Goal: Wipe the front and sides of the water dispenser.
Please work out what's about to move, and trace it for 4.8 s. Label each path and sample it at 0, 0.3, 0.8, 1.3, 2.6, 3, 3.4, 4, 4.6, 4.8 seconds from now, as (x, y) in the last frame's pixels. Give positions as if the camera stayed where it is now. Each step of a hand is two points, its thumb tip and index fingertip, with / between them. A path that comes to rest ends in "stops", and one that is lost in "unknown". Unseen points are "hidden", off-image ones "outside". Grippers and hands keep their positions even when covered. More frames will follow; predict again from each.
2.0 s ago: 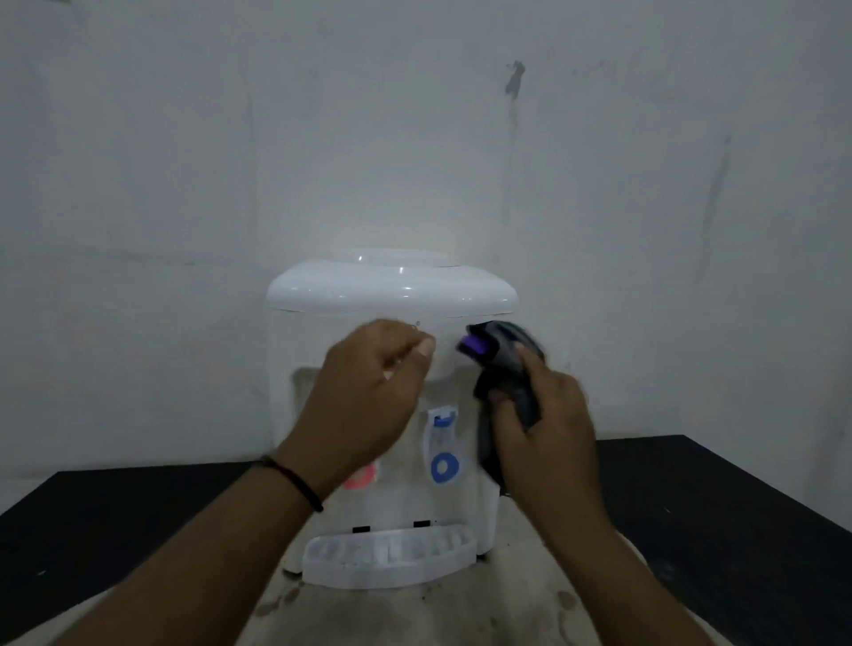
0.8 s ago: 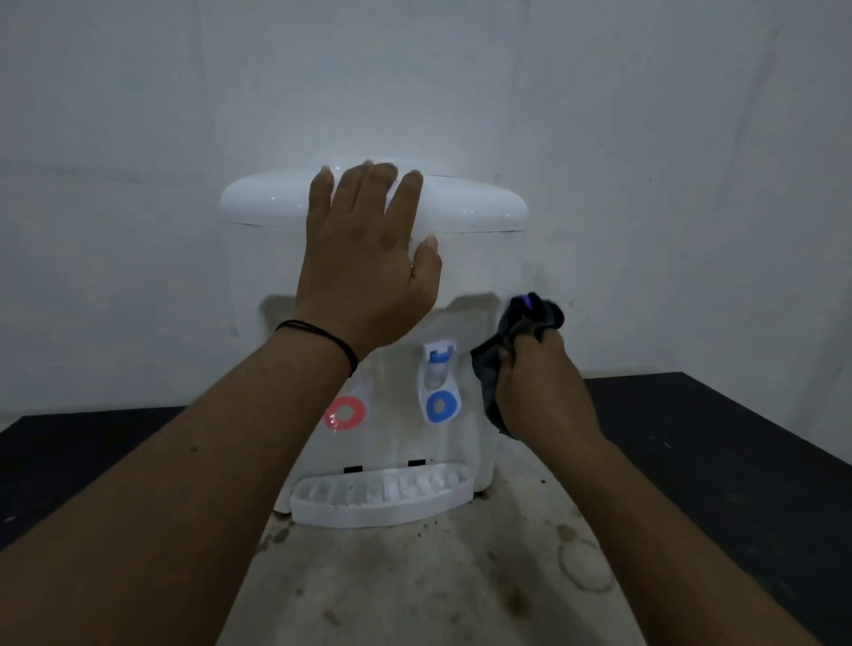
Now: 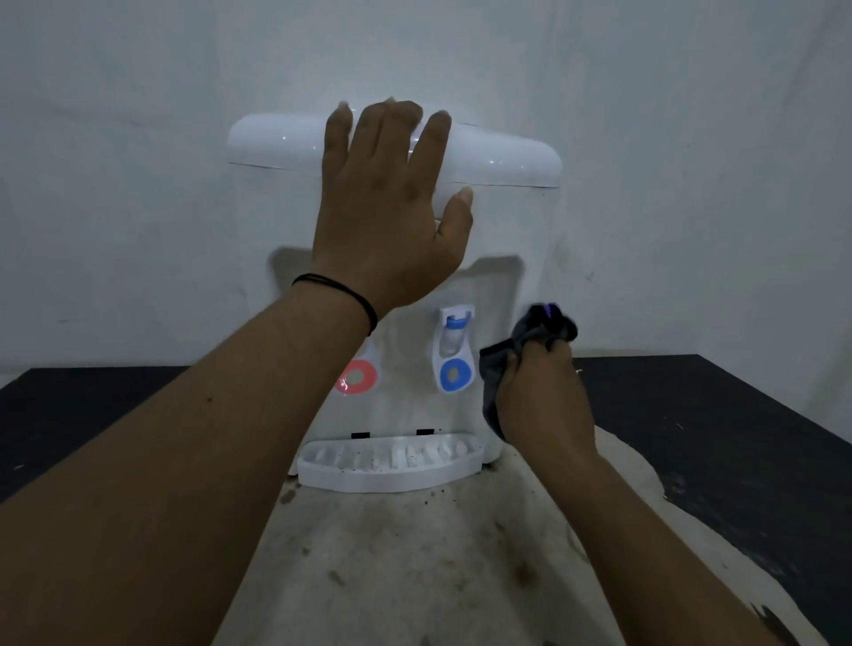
gray and purple cloth: (519, 354) (518, 376) (497, 444) (488, 469) (425, 426) (420, 426) (462, 438) (500, 462) (400, 526) (326, 554)
left hand: (458, 187)/(428, 118) (460, 187)/(430, 115) (463, 185)/(426, 114) (463, 185)/(428, 111) (461, 190)/(430, 113) (462, 192)/(432, 112) (461, 189)/(429, 114) (464, 192)/(432, 111) (386, 468)/(389, 428) (333, 489)/(342, 465)
right hand: (520, 361)/(521, 357) (513, 387)/(514, 379) (493, 442)/(495, 445) (498, 463)/(503, 471) (445, 445)/(439, 429) (414, 447)/(413, 418) (481, 462)/(467, 438) (512, 457)/(506, 443) (403, 478)/(394, 464) (342, 511)/(302, 505)

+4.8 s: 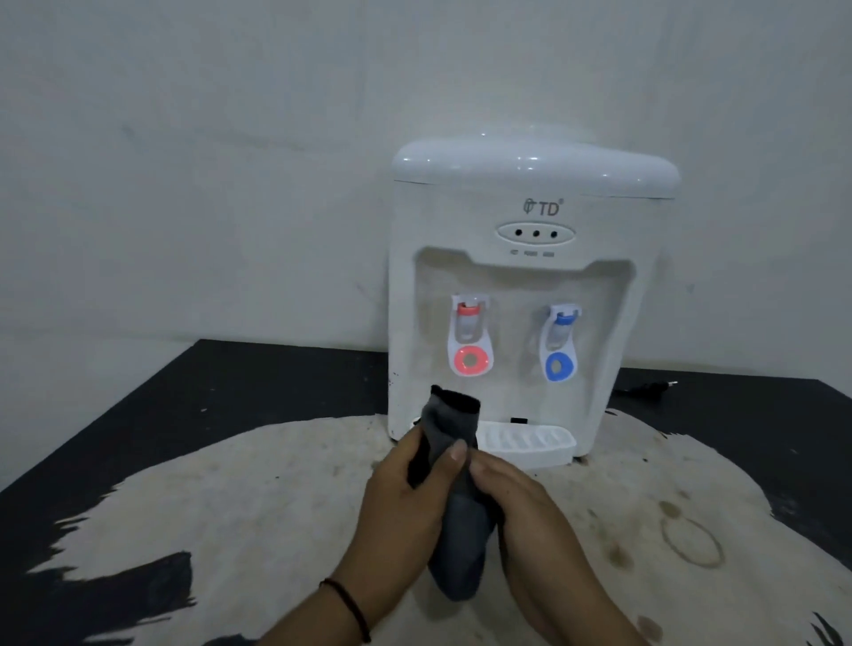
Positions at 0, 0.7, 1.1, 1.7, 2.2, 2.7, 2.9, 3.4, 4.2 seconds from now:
gray and purple cloth: (458, 493) (396, 350) (396, 375) (391, 379) (391, 400) (402, 435) (403, 450) (405, 303) (407, 326)
left hand: (467, 441)/(472, 424) (406, 352)/(390, 360) (403, 377)/(393, 398) (398, 375)/(385, 394) (403, 398)/(388, 420) (418, 405)/(394, 409) (420, 414)/(397, 421) (429, 288)/(408, 286) (434, 309)/(397, 302)
right hand: (466, 464)/(438, 452) (522, 448)/(507, 437) (523, 450)/(510, 439) (524, 459)/(511, 440) stops

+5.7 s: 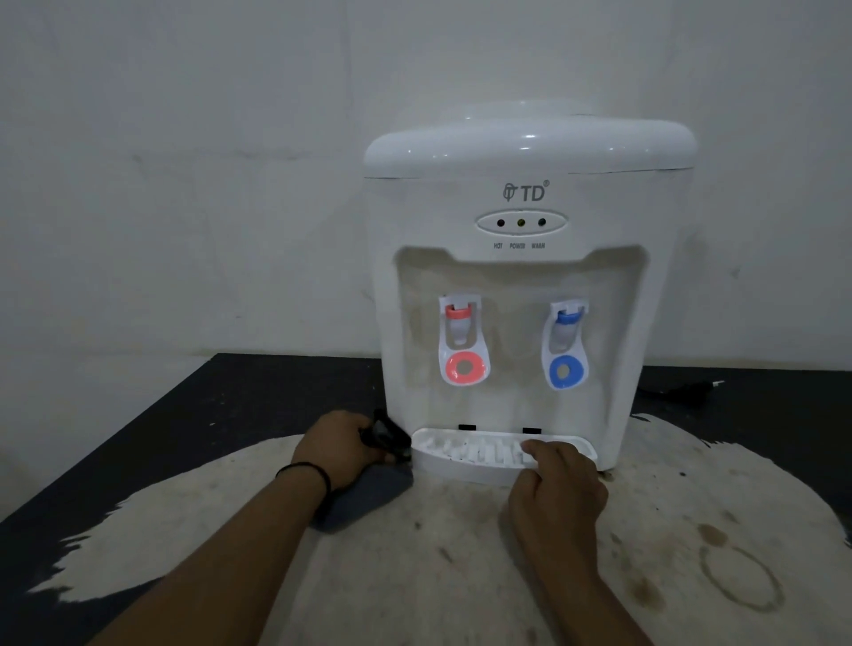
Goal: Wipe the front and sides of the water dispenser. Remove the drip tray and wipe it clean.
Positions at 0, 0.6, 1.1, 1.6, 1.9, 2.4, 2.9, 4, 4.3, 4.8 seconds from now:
gray and purple cloth: (373, 473) (394, 497) (436, 474) (559, 463) (451, 477) (471, 451) (451, 448) (610, 510) (612, 508) (687, 583)
white plastic drip tray: (498, 456) (498, 456) (498, 456) (498, 456) (498, 456) (498, 456) (498, 456) (500, 457) (501, 456) (494, 488)
left hand: (396, 453)/(381, 447) (406, 456)/(389, 476) (423, 434)/(460, 439) (390, 453)/(406, 444) (399, 464)/(410, 435) (397, 465)/(411, 428) (390, 458)/(407, 436) (496, 469)/(487, 448) (498, 461)/(487, 450) (487, 494)/(475, 481)
right hand: (531, 486)/(522, 456) (535, 482)/(527, 454) (432, 480)/(453, 413) (571, 468)/(581, 451) (474, 489)/(472, 473) (467, 526)/(478, 472) (448, 482)/(462, 414) (611, 510)/(618, 472) (604, 506)/(619, 468) (579, 522)/(605, 478)

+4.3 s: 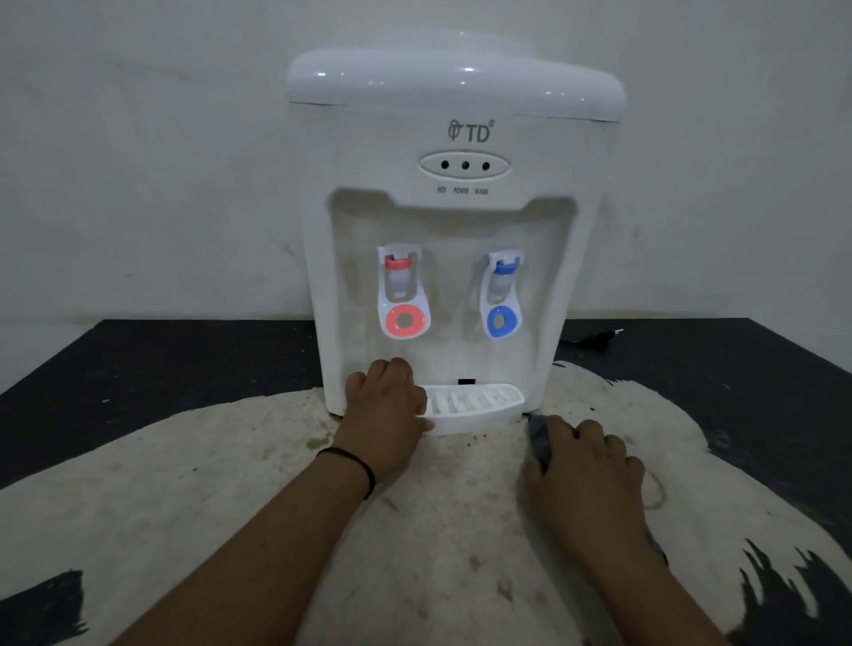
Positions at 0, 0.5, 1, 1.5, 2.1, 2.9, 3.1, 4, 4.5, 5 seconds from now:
gray and purple cloth: (541, 442) (601, 496) (601, 496) (601, 496) (601, 496) (452, 516) (451, 518) (402, 501) (447, 541) (419, 542)
white plastic drip tray: (439, 406) (435, 436) (400, 456) (395, 465) (349, 465) (290, 448) (285, 450) (264, 440) (293, 445) (303, 454)
left hand: (437, 411)/(426, 402) (429, 443)/(417, 432) (344, 433)/(314, 396) (307, 436)/(302, 402) (269, 417)/(328, 405) (214, 403)/(283, 390) (205, 403)/(268, 389) (173, 401)/(234, 374) (208, 398)/(277, 384) (230, 399)/(307, 391)
right hand: (534, 441)/(545, 407) (512, 458)/(534, 417) (454, 471)/(470, 403) (431, 498)/(460, 403) (439, 450)/(438, 448) (349, 537)/(340, 520) (367, 557)/(325, 533) (408, 479)/(415, 489) (459, 447)/(441, 463) (347, 580)/(344, 571)

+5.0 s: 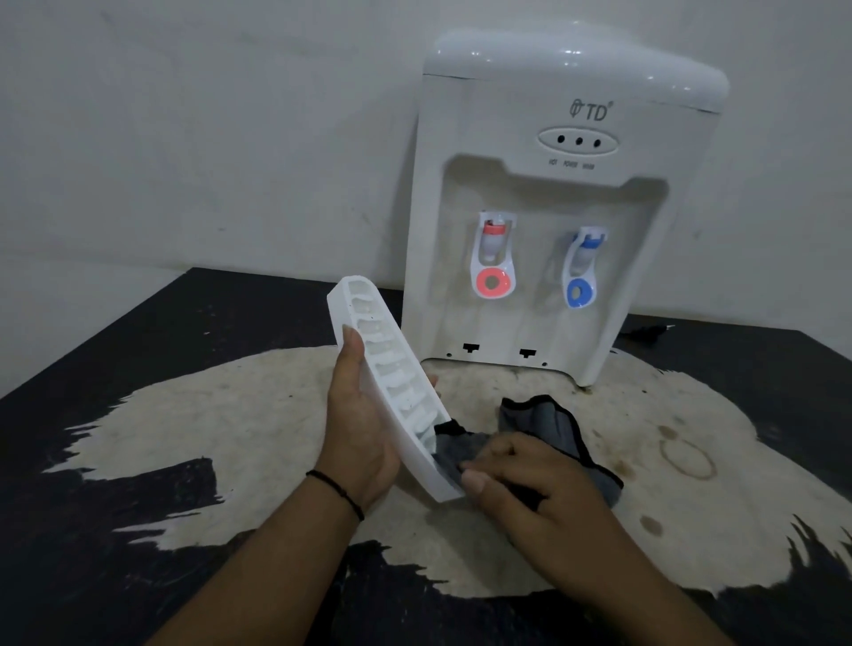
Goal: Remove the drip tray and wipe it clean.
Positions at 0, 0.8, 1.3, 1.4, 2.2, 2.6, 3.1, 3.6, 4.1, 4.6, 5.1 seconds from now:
gray and purple cloth: (535, 442) (517, 483) (555, 466) (532, 478) (566, 433) (458, 355) (493, 417) (500, 465) (493, 490) (482, 449) (486, 462)
white plastic drip tray: (395, 388) (390, 389) (395, 393) (398, 393) (426, 414) (464, 469) (457, 465) (443, 426) (406, 408) (383, 394) (391, 392)
left hand: (354, 326)/(404, 334) (349, 329)/(392, 336) (347, 336)/(392, 343) (345, 336)/(390, 337) (377, 347)/(425, 354) (435, 372)/(485, 382) (402, 346)/(476, 358) (389, 348)/(451, 359) (339, 339)/(391, 344) (332, 349)/(366, 354) (320, 337)/(368, 331)
right hand: (466, 471)/(450, 473) (556, 436)/(577, 460) (554, 387)/(557, 381) (497, 440)/(504, 396) (486, 466)/(463, 454) (457, 406)/(430, 369) (444, 368)/(423, 347) (471, 346)/(441, 353) (488, 456)/(468, 480) (462, 511)/(415, 448) (457, 482)/(432, 470)

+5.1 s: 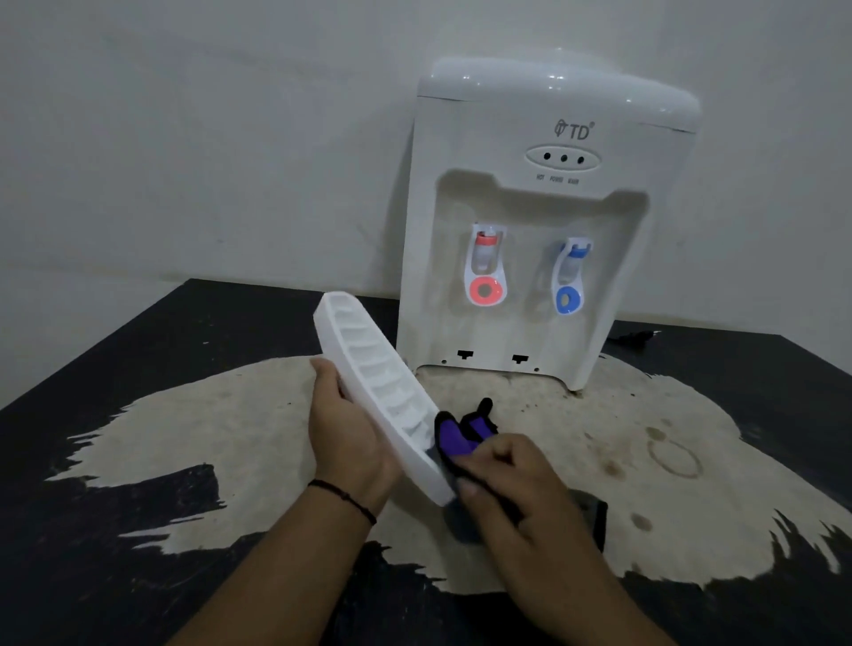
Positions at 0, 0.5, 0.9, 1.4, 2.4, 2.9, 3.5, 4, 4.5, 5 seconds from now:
gray and purple cloth: (482, 459) (480, 461) (479, 459) (491, 472) (489, 485) (514, 487) (488, 462) (495, 468) (496, 504) (495, 477)
white plastic drip tray: (389, 397) (402, 397) (393, 399) (376, 399) (384, 397) (374, 396) (396, 396) (407, 399) (397, 394) (388, 392)
left hand: (320, 344)/(366, 339) (363, 334)/(408, 345) (355, 335)/(400, 347) (319, 338)/(371, 343) (320, 346)/(382, 341) (311, 353)/(365, 342) (337, 344)/(400, 340) (356, 349)/(410, 345) (336, 344)/(405, 347) (330, 344)/(396, 344)
right hand: (454, 481)/(430, 470) (465, 514)/(430, 503) (464, 479)/(419, 454) (462, 507)/(427, 486) (473, 495)/(440, 486) (459, 550)/(414, 488) (477, 521)/(441, 489) (473, 533)/(437, 500) (494, 475)/(475, 441) (479, 548)/(455, 506)

